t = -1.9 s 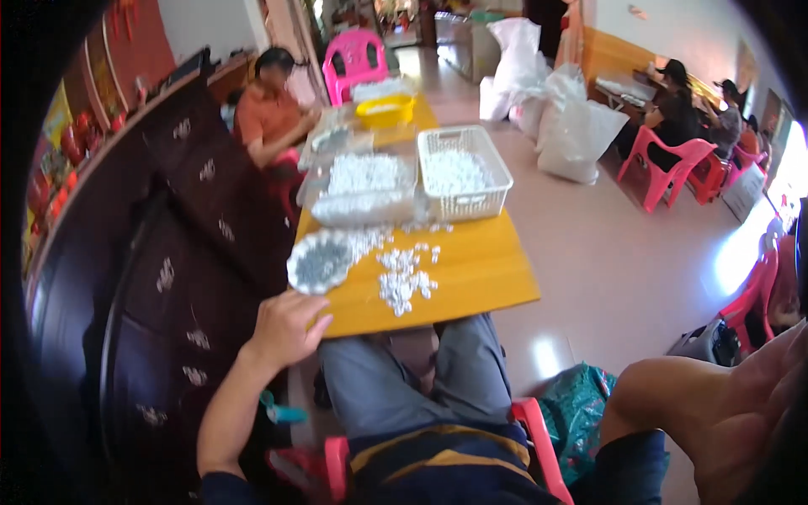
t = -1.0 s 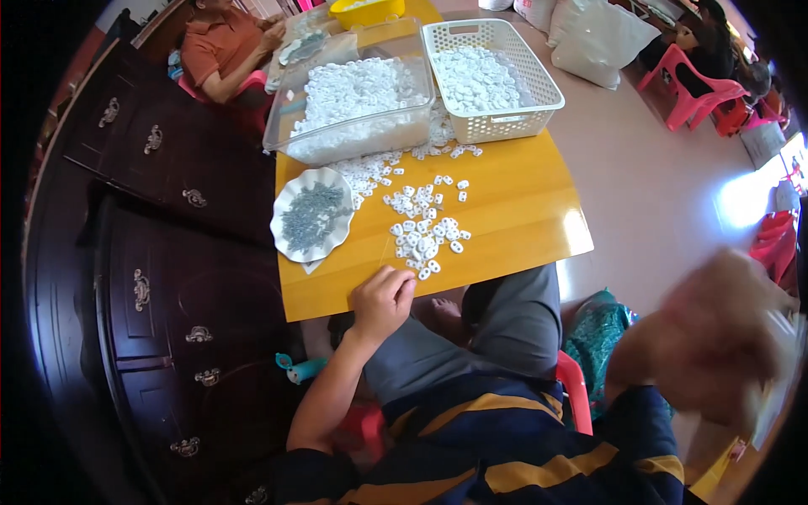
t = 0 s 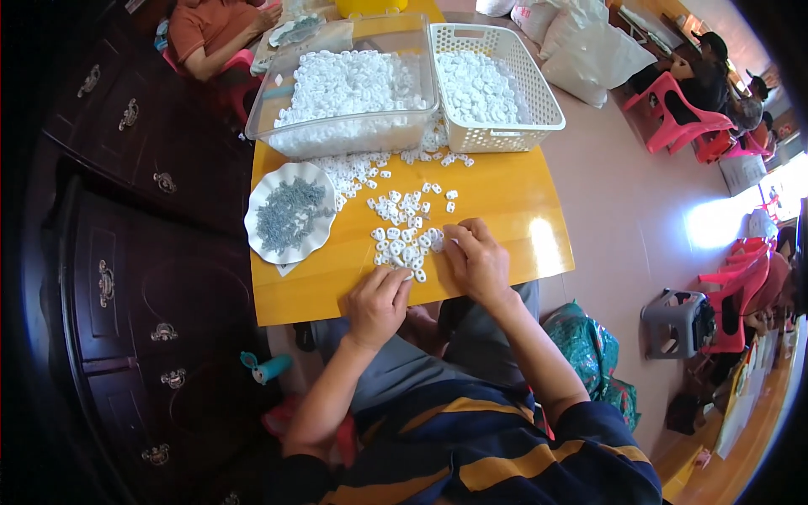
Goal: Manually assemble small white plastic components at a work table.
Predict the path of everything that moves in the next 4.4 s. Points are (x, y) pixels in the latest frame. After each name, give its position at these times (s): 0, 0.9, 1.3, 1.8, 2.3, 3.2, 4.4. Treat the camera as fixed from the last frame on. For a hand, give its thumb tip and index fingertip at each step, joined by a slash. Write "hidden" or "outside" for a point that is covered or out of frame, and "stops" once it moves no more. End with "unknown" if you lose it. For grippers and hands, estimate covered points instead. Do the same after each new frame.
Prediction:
left hand: (409, 282)/(409, 273) (406, 278)/(406, 271) (405, 280)/(406, 274) (396, 279)/(397, 272) (397, 277)/(397, 271) (396, 281)/(394, 269) (426, 305)/(426, 307)
right hand: (445, 246)/(447, 232) (438, 241)/(438, 234) (431, 218)/(434, 215) (413, 209)/(420, 209) (412, 215)/(414, 209) (432, 227)/(442, 224) (433, 301)/(431, 308)

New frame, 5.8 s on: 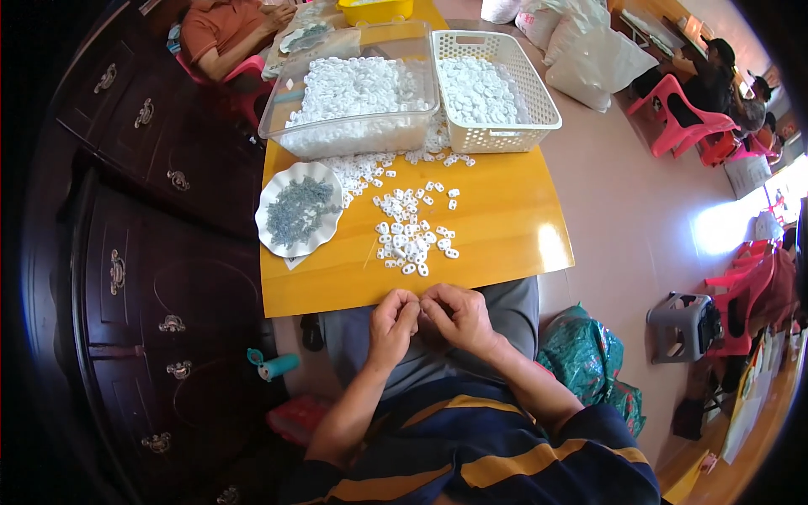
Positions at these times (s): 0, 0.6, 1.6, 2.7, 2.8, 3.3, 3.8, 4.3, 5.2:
white oval two-hole plastic piece: (452, 254) (452, 254) (452, 254) hidden hidden (450, 245) (453, 253) (441, 263) (473, 235)
left hand: (415, 301)/(418, 306) (415, 305)/(414, 307) (428, 319)/(426, 317) (430, 316)/(427, 315) (430, 317)/(427, 316) (429, 313)/(427, 315) (434, 265)/(433, 266) (435, 263)/(432, 265) (430, 272)/(428, 274)
right hand: (426, 302)/(430, 301) (425, 304)/(424, 315) (446, 266)/(449, 273) (446, 246)/(456, 242) (446, 246)/(457, 243) (454, 246)/(459, 244) (459, 252)/(459, 250) (446, 264)/(440, 257) (481, 239)/(482, 230)

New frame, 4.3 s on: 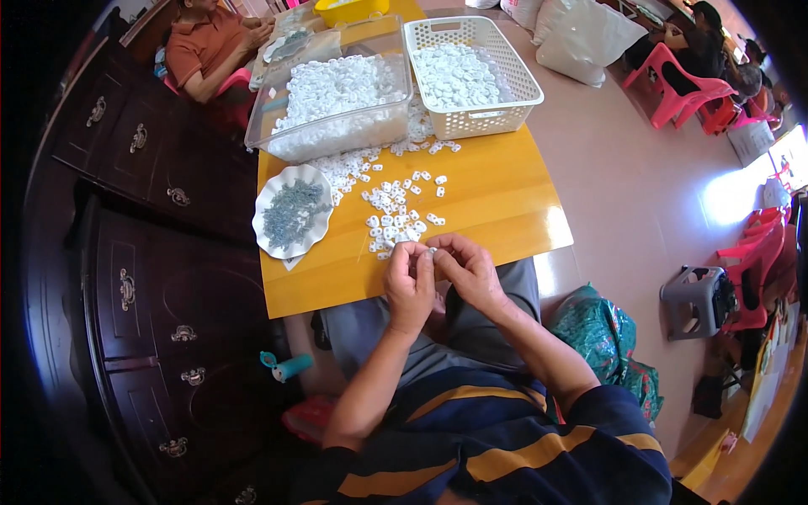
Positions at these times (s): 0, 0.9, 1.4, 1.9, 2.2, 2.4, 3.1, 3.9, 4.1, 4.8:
white oval two-hole plastic piece: (432, 251) (463, 221) stops
small white plastic housing: (423, 259) (423, 259) (438, 272) (441, 275) (440, 273) (438, 273) (438, 274) (435, 277) (436, 277) (460, 254)
left hand: (426, 252)/(424, 254) (422, 261)/(420, 263) (443, 272)/(440, 271) (443, 277)/(441, 278) (441, 277)/(437, 277) (438, 277)/(435, 277) (439, 278)/(435, 277) (442, 279)/(439, 280) (442, 279)/(439, 278) (444, 245)/(443, 228)
right hand: (437, 253)/(431, 246) (471, 224)/(471, 215) (452, 275)/(450, 276) (459, 270)/(453, 269) (452, 277)/(445, 276) (454, 270)/(448, 271) (452, 275)/(446, 270) (450, 279)/(445, 276) (451, 277)/(446, 275) (480, 252)/(474, 248)

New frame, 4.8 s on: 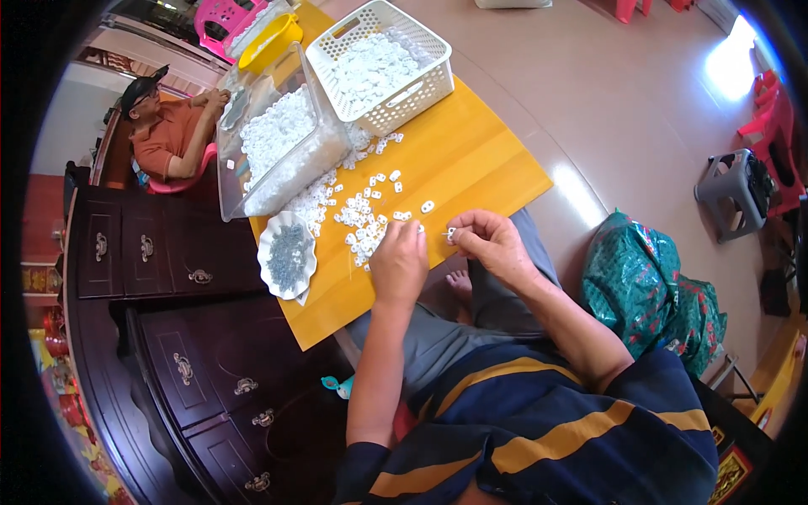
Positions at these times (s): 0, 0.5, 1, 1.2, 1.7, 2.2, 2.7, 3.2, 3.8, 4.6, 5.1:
white oval two-hole plastic piece: (420, 229) (422, 237) (440, 246) (444, 245) (434, 244) (430, 246) (436, 245) (440, 249) (442, 248) (439, 250) (440, 241)
small white plastic housing: (451, 235) (452, 233) (452, 230) (455, 227) (452, 232) (446, 243) (447, 245) (444, 248) (445, 245) (442, 249) (443, 241)
left hand: (423, 235)/(416, 220) (418, 236)/(418, 229) (437, 244)/(437, 239) (443, 245)/(443, 238) (433, 245)/(433, 239) (431, 253)/(426, 236) (434, 253)/(431, 235) (440, 256)/(440, 235) (452, 253)/(444, 231) (447, 252)/(442, 234) (443, 248)/(437, 236)
right hand: (455, 232)/(449, 229) (457, 229)/(450, 226) (458, 228)/(452, 227) (461, 225)/(454, 223) (458, 229)/(452, 228) (452, 243)/(450, 241) (453, 245)/(449, 244) (448, 245)/(444, 251) (452, 231)/(446, 245) (448, 238)/(444, 253) (451, 235)/(448, 240)

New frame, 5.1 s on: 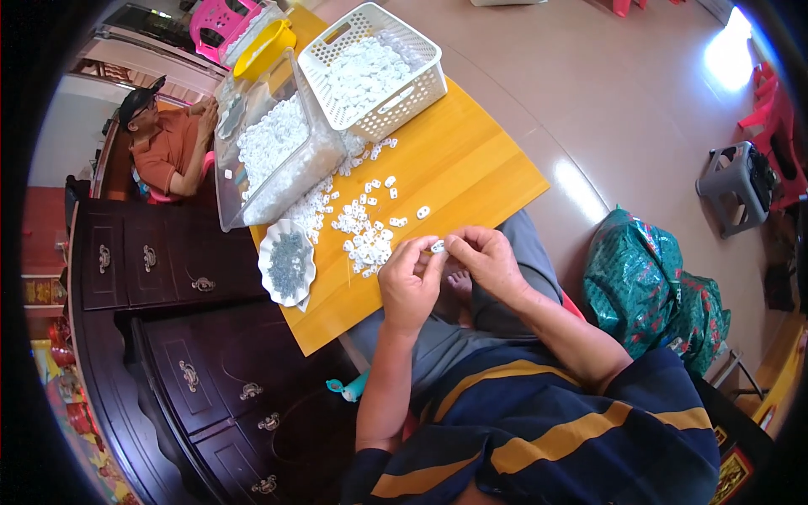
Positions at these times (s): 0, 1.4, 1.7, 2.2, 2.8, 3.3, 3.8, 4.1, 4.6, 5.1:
white oval two-hole plastic piece: (437, 246) (458, 211) stops
small white plastic housing: (439, 246) (458, 211) stops
small white plastic housing: (403, 222) (403, 222) (403, 222) (403, 222) (404, 219) (415, 236) (426, 254) (434, 265) (440, 265) (442, 264)
left hand: (440, 253)/(433, 241) (400, 242)/(390, 227) (411, 245)/(400, 227) (437, 270)/(425, 258) (441, 269)/(436, 273) (432, 270)/(428, 270) (411, 263)/(412, 261) (428, 260)/(430, 259) (431, 262)/(434, 261) (434, 262)/(437, 264)
right hand: (447, 240)/(445, 244) (454, 234)/(448, 230) (454, 234)/(448, 230) (454, 239)/(449, 235) (409, 222)/(412, 215) (406, 215)/(419, 211) (415, 227)/(420, 222) (446, 256)/(447, 256) stops

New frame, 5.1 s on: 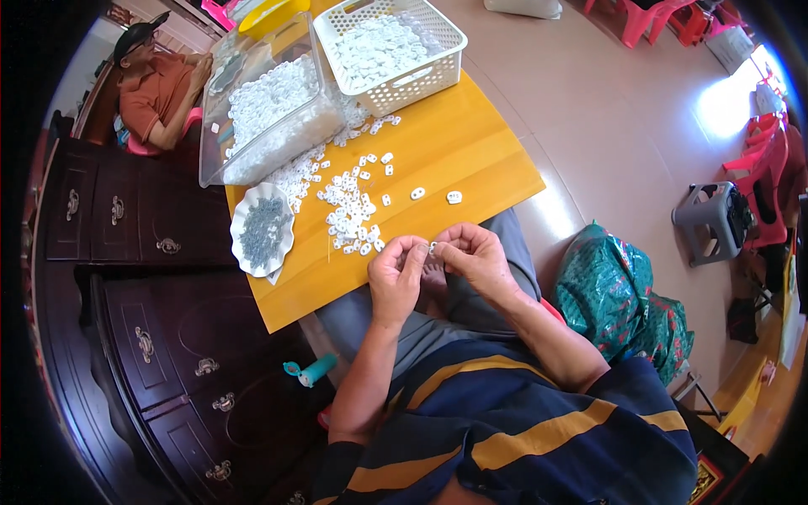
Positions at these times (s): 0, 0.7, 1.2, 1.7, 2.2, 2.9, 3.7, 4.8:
white oval two-hole plastic piece: (417, 193) (417, 193) (417, 193) (416, 200) (424, 232) (421, 237) (424, 235) (432, 241)
small white plastic housing: (433, 247) (438, 242) (445, 232) (447, 228) (448, 229) (443, 235) (438, 241) (435, 242)
left hand: (423, 246)/(424, 248) (427, 239)/(430, 241) (414, 205)/(410, 188) (415, 203)/(410, 195) (421, 235)/(423, 225) (417, 238)/(419, 225) (419, 240)/(420, 226) (429, 244)/(433, 231)
right hand: (437, 246)/(438, 243) (443, 240)/(442, 240) (450, 230)/(449, 229) (452, 227)/(452, 226) (453, 228)/(452, 226) (448, 234)/(448, 232) (443, 242)/(442, 239) (439, 240)/(435, 243)

